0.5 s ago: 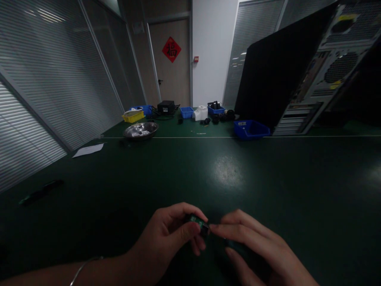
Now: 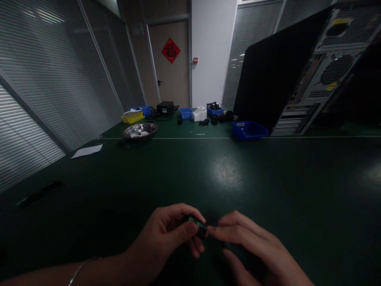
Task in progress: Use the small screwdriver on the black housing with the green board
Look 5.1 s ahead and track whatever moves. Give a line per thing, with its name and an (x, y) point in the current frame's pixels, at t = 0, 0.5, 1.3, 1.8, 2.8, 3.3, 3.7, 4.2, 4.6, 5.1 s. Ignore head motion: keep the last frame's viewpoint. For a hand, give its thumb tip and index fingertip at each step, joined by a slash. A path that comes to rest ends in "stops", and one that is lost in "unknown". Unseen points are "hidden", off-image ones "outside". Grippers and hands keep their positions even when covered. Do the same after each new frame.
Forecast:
small dark green screwdriver: (231, 248) (233, 247) (234, 255) (231, 247) hidden hidden hidden (234, 237) (233, 237) (231, 247)
small black housing: (198, 227) (198, 222) (199, 228) (197, 225) (198, 222) (197, 232) (199, 235) (198, 247) (198, 256) (200, 251)
small green circuit board: (195, 222) (196, 220) (196, 225) (197, 228) (196, 218) (197, 229) (197, 232) (209, 239) (219, 245) (219, 245)
left hand: (202, 224)/(207, 226) (201, 222)/(204, 221) (200, 226)/(205, 227) (204, 231)/(204, 218) (193, 219)/(209, 213) (201, 231)/(211, 228) (205, 232)/(211, 226) (215, 283)/outside outside/(214, 251) (211, 281)/(214, 247)
right hand: (231, 251)/(205, 242) (229, 252)/(205, 239) (229, 259)/(204, 243) (229, 259)/(205, 233) unknown

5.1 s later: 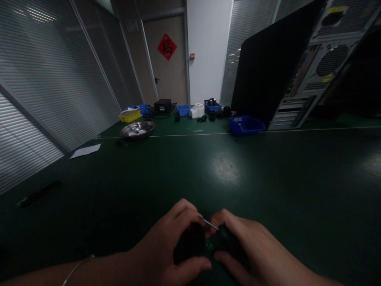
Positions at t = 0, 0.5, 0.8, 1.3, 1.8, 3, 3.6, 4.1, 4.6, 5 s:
small dark green screwdriver: (226, 236) (234, 225) (235, 223) (232, 225) (235, 236) (227, 245) (229, 242) (232, 243) (232, 240) (229, 237)
small black housing: (196, 241) (199, 223) (201, 223) (203, 225) (202, 238) (201, 240) (203, 235) stops
left hand: (207, 268)/(209, 237) (204, 237)/(204, 217) (205, 234)/(206, 214) (204, 235)/(209, 218) (201, 230)/(210, 237) (214, 267)/(216, 242) (211, 265)/(212, 224) (212, 266)/(212, 224) (212, 261)/(209, 222) (216, 266)/(216, 228)
right hand: (228, 259)/(209, 244) (223, 232)/(215, 231) (223, 230)/(214, 228) (221, 234)/(215, 230) (226, 242)/(217, 239) (215, 252)/(209, 254) (220, 244)/(210, 246) (223, 249)/(214, 248) (222, 244)/(216, 249) (217, 241)/(213, 244)

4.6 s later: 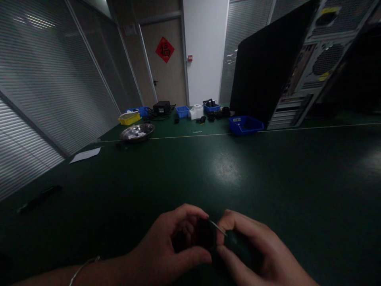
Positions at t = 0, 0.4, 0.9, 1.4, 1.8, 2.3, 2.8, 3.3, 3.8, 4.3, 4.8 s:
small dark green screwdriver: (233, 241) (230, 238) (229, 236) (228, 234) (228, 233) (227, 233) (227, 231) (228, 221) (227, 218) (226, 222) (223, 222)
small black housing: (204, 234) (204, 236) (203, 236) (203, 229) (200, 228) (199, 229) (200, 228) (197, 217) (216, 235) (209, 239) (201, 229)
small green circuit board: (211, 249) (211, 250) (209, 248) (203, 233) (199, 231) (198, 234) (200, 231) (195, 217) (218, 236) (210, 237) (201, 226)
left hand: (214, 263)/(210, 224) (217, 268)/(217, 230) (210, 267)/(214, 226) (200, 243)/(216, 224) (199, 243)/(209, 224) (197, 242)/(210, 225) (200, 236)/(213, 220) (197, 217)/(202, 207) (193, 214)/(199, 209) (204, 259)/(213, 239) (190, 231)/(202, 222)
right hand: (223, 246)/(217, 251) (218, 243)/(214, 246) (216, 241)/(212, 241) (215, 236)/(211, 238) (217, 237)/(210, 238) (215, 238)/(208, 237) (221, 236)/(210, 230) (220, 225)/(208, 216) (224, 226)/(211, 211) (225, 232)/(208, 211) (224, 233)/(206, 208)

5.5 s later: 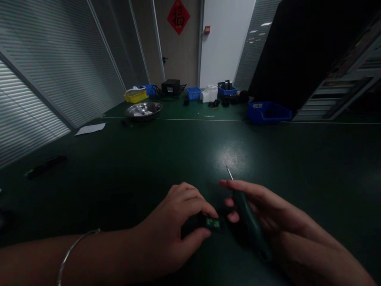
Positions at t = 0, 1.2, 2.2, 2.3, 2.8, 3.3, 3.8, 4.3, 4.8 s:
small dark green screwdriver: (247, 214) (244, 228) (241, 235) (242, 235) (245, 238) (247, 243) (247, 243) (251, 233) (252, 227)
small black housing: (213, 225) (208, 222) (207, 222) (208, 223) (213, 227) (216, 230) (217, 229) (206, 230) (223, 258)
small green circuit board: (213, 223) (209, 222) (207, 222) (208, 223) (211, 225) (214, 227) (215, 226) (206, 227) (224, 255)
left hand: (205, 232)/(219, 221) (198, 225)/(214, 222) (208, 229)/(213, 223) (209, 232)/(215, 222) (213, 233)/(227, 224) (220, 240)/(232, 232) (221, 241)/(231, 232) (212, 240)/(222, 229) (206, 248)/(217, 238)
right hand: (262, 239)/(237, 188) (248, 236)/(225, 228) (247, 238)/(226, 236) (246, 238)/(224, 234) (244, 240)/(224, 240) (249, 239)/(229, 244) (249, 238)/(230, 246) (252, 232)/(238, 246) (250, 230)/(230, 225)

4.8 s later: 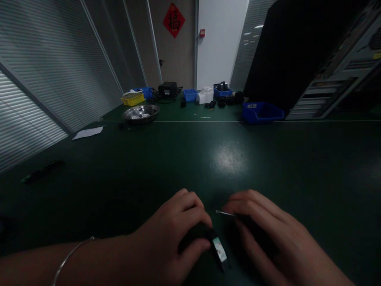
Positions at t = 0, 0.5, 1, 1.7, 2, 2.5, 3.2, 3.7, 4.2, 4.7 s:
small dark green screwdriver: (245, 221) (246, 221) (245, 243) (240, 245) (242, 245) (240, 244) (241, 241) (242, 240) (247, 234) (245, 228)
small black housing: (219, 252) (210, 237) (205, 230) (210, 234) (211, 233) (210, 231) (211, 232) (212, 233) (212, 232) (208, 230)
small green circuit board: (220, 249) (209, 235) (205, 227) (209, 232) (209, 230) (209, 229) (210, 230) (210, 231) (210, 229) (208, 228)
left hand: (203, 244)/(213, 233) (211, 247)/(214, 237) (209, 240)/(213, 233) (213, 244)/(220, 241) (214, 239)/(221, 240) (211, 235)/(218, 235) (212, 234)/(222, 230) (213, 237)/(223, 229) (206, 230)/(224, 227) (221, 259)/(213, 229)
right hand: (244, 225)/(224, 220) (236, 223)/(223, 224) (242, 237)/(231, 250) (239, 240)/(225, 248) (228, 234)/(224, 238) (237, 236)/(225, 246) (234, 252)/(225, 242) (235, 234)/(226, 245) (240, 230)/(229, 240) (236, 227)/(222, 236)

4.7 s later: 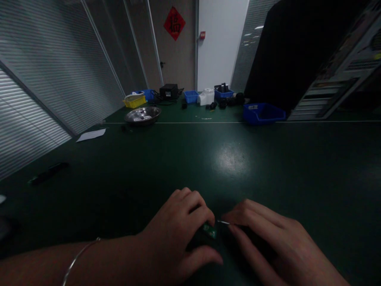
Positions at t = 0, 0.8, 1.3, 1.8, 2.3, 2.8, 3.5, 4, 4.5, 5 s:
small dark green screwdriver: (245, 230) (249, 223) (250, 225) (250, 223) (246, 231) (252, 235) (259, 242) stops
small black housing: (209, 232) (206, 217) (207, 228) (211, 229) (205, 209) (205, 213) (216, 240) (213, 231) (218, 237) (209, 208)
small green circuit board: (209, 230) (207, 217) (212, 217) (216, 218) (221, 218) (221, 218) (231, 219) (228, 234) (225, 238) (212, 209)
left hand: (223, 260)/(214, 231) (207, 224)/(214, 216) (214, 241)/(219, 240) (215, 254)/(221, 226) (200, 225)/(213, 196) (201, 230)/(216, 206) (213, 263)/(238, 232) (220, 264)/(224, 220) (223, 275)/(226, 225) (214, 229)/(215, 199)
right hand: (237, 230)/(223, 238) (242, 225)/(235, 233) (241, 226)/(232, 234) (240, 222)/(232, 230) (235, 231)/(216, 216) (235, 231)/(222, 219) (241, 226)/(235, 191) (241, 241)/(230, 204) (235, 246)/(226, 214) (240, 229)/(233, 218)

